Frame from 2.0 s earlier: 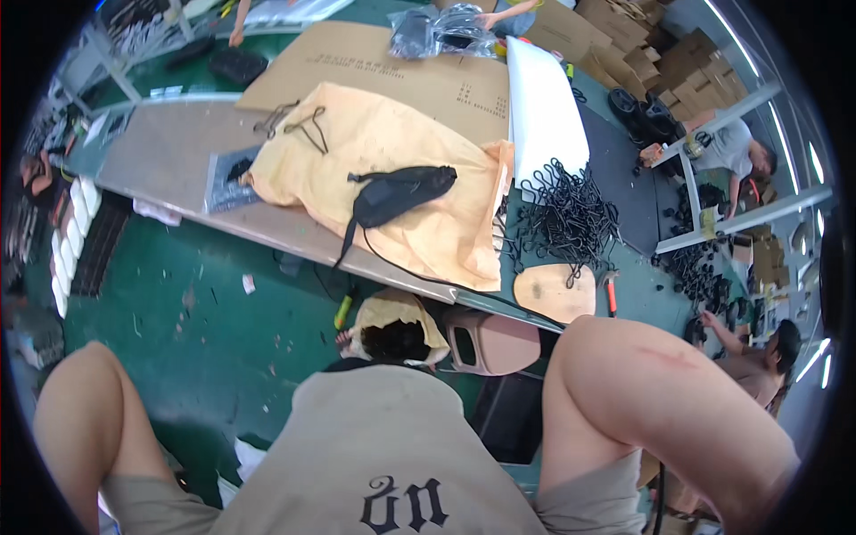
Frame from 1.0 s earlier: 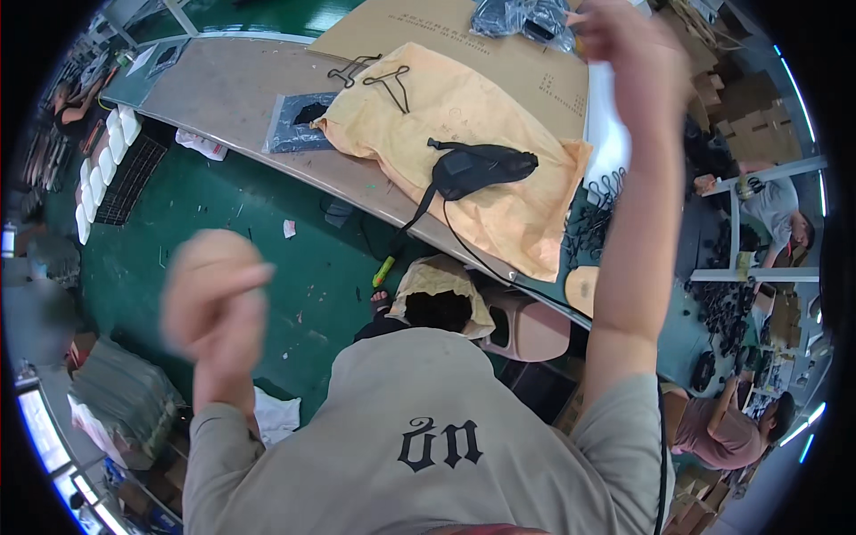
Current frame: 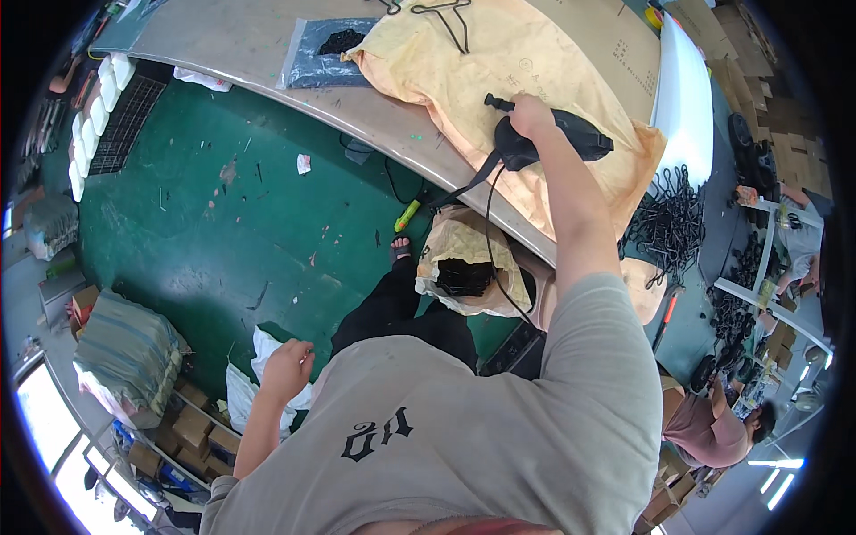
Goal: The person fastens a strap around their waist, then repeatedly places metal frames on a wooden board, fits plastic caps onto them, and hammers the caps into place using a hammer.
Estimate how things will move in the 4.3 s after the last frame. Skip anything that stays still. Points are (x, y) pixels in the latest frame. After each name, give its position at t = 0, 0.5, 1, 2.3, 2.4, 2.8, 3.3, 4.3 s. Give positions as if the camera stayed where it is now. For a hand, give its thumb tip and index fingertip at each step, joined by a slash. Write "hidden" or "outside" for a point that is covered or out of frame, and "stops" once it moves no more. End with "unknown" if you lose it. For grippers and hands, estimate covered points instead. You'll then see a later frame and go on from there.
black waist pouch with strap: (551, 139) (540, 133) (552, 165) (532, 348) (526, 369) (523, 399) (500, 430) (476, 411)
left hand: (309, 358)/(309, 351) (312, 344)/(311, 334) (353, 300)/(354, 292) (527, 442)/(530, 432) (525, 450)/(530, 439) (522, 456)/(525, 449) (504, 452)/(507, 451) (477, 475)/(480, 471)
right hand: (512, 108)/(515, 101) (489, 167)/(488, 160) (604, 146)/(595, 134) (571, 404)/(589, 391) (533, 427)/(547, 417) (506, 449)/(513, 448) (508, 480)/(507, 479) (473, 456)/(485, 458)

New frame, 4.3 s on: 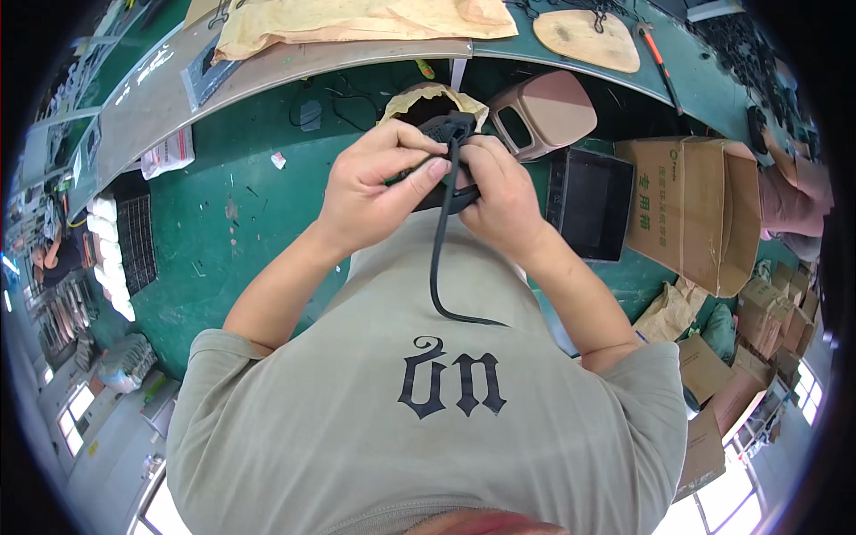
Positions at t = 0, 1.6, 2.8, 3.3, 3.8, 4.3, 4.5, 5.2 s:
black waist pouch with strap: (449, 150) (574, 193) hidden hidden hidden hidden hidden hidden
left hand: (436, 165)/(442, 163) (553, 204)/(576, 178) (325, 267)/(334, 269) (305, 354)/(316, 358) (222, 419)/(254, 434) unknown
right hand: (456, 182)/(457, 160) (576, 178)/(571, 189) (547, 373)/(548, 368) (556, 419)/(556, 416) (659, 467)/(655, 486) unknown

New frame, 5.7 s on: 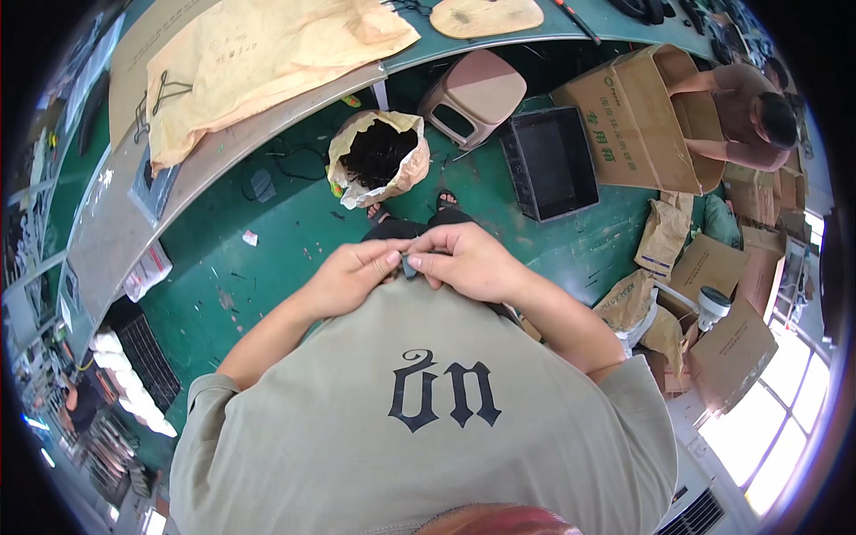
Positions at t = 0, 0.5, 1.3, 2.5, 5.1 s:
left hand: (397, 255)/(415, 248) (499, 263)/(498, 238) (641, 297)/(631, 254) (528, 217)/(523, 227) unknown
right hand: (408, 258)/(404, 264) (512, 239)/(502, 247) (625, 275)/(621, 271) (622, 194)/(619, 188) unknown

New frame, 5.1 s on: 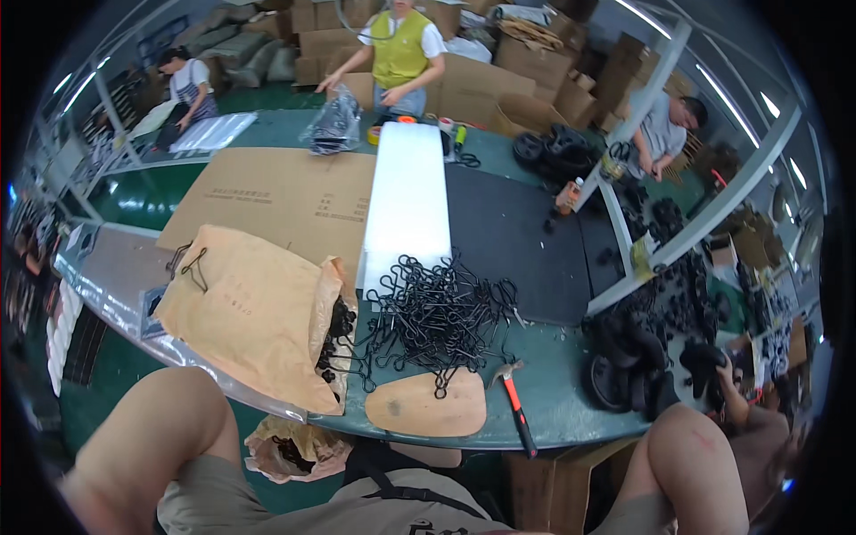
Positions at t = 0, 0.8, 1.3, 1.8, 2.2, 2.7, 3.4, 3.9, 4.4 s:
pile of black metal frames: (436, 314) (436, 314) (436, 314) (436, 314) (436, 314) (436, 358) (437, 319) (440, 328) (439, 317)

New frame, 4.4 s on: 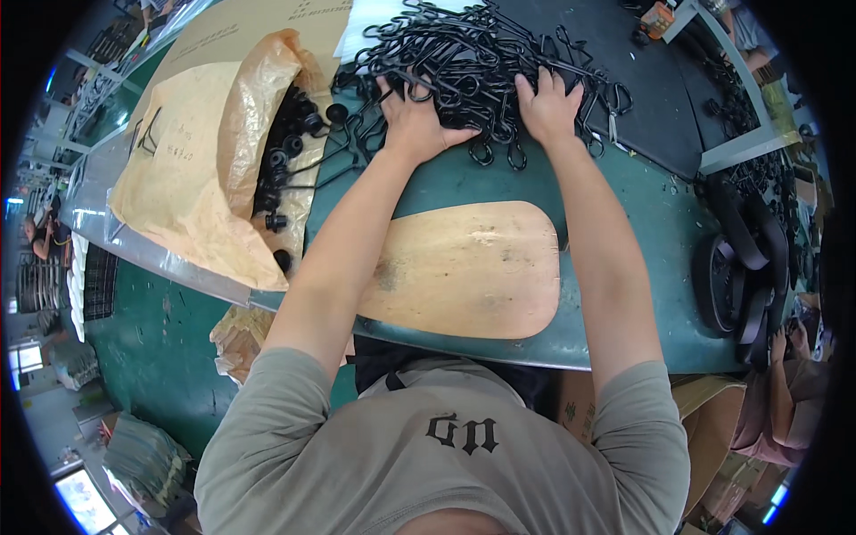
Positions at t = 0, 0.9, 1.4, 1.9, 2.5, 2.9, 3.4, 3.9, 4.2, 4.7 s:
pile of black metal frames: (475, 70) (471, 212) stops
black bent metal frame: hidden (337, 172) (445, 291) (474, 290) (446, 312) (446, 312) (466, 295) (436, 282) (462, 294) (467, 300)
round black plastic cap: hidden hidden hidden hidden (362, 186) (470, 344) (536, 332) (495, 328) (498, 350) (473, 357)
left hand: (474, 135)/(428, 63) (304, 205)/(309, 200) (351, 149)/(351, 127) (344, 105)/(338, 74) (368, 183)/(353, 161) (470, 275)/(486, 265) (455, 244)/(434, 260) (424, 235)/(402, 251) (444, 235)/(426, 255) (455, 248)/(427, 264)
right hand: (514, 86)/(538, 69) (494, 287)/(502, 251) (466, 287)/(474, 251) (475, 303)/(486, 276) (491, 318)/(502, 294) (465, 334)/(470, 299) (523, 329)/(535, 301) (481, 324)/(498, 304) (487, 343)/(502, 314) (593, 311)/(611, 303)

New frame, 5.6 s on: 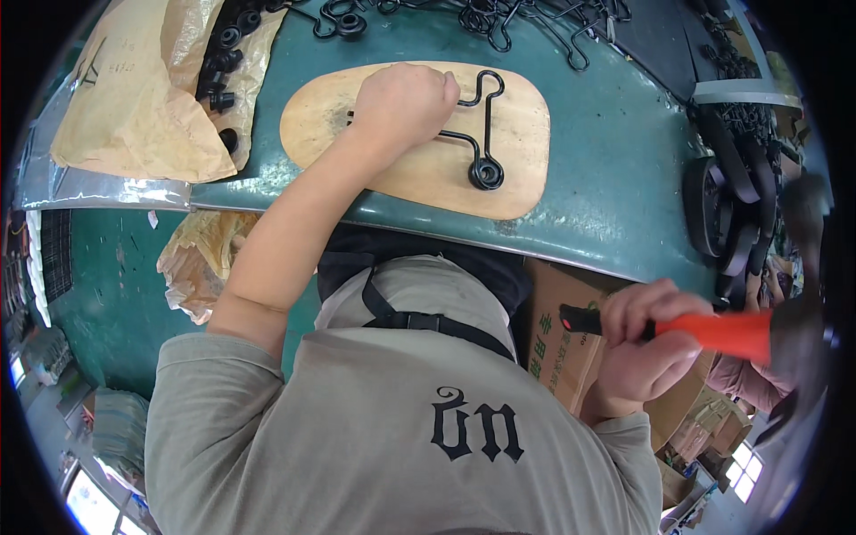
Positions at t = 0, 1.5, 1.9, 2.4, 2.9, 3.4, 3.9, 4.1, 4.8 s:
black bent metal frame: (468, 120) (491, 136) (474, 138) (465, 128) (458, 130) (454, 126) (460, 130) (461, 129) (557, 141)
round black plastic cap: (486, 174) (486, 174) (486, 174) (486, 174) (486, 174) (486, 174) (486, 174) (486, 174) (517, 198)
round black plastic cap: (350, 24) (528, 118) (490, 102) (488, 93) (488, 93) (488, 93) (488, 93) (488, 93) (552, 101)
claw hammer with orange and black handle: (702, 332) (628, 193) (628, 193) (619, 193) (559, 146) (740, 185) (608, 135) (568, 143) (634, 185)
left hand: (451, 79)/(424, 103) (499, 109)/(475, 103) (456, 98)/(425, 119) (448, 87)/(421, 100) (413, 66)/(397, 56) (413, 70)/(397, 54) (415, 74)/(397, 54) (420, 75)/(398, 54) (474, 152)/(505, 121)
right hand: (653, 316)/(634, 305) (510, 129)/(521, 99) (489, 124)/(491, 86) (608, 203)/(621, 200) (546, 169)/(553, 179) (666, 176)/(637, 167) (581, 147)/(583, 160) (559, 161)/(565, 180) (545, 178)/(540, 166)

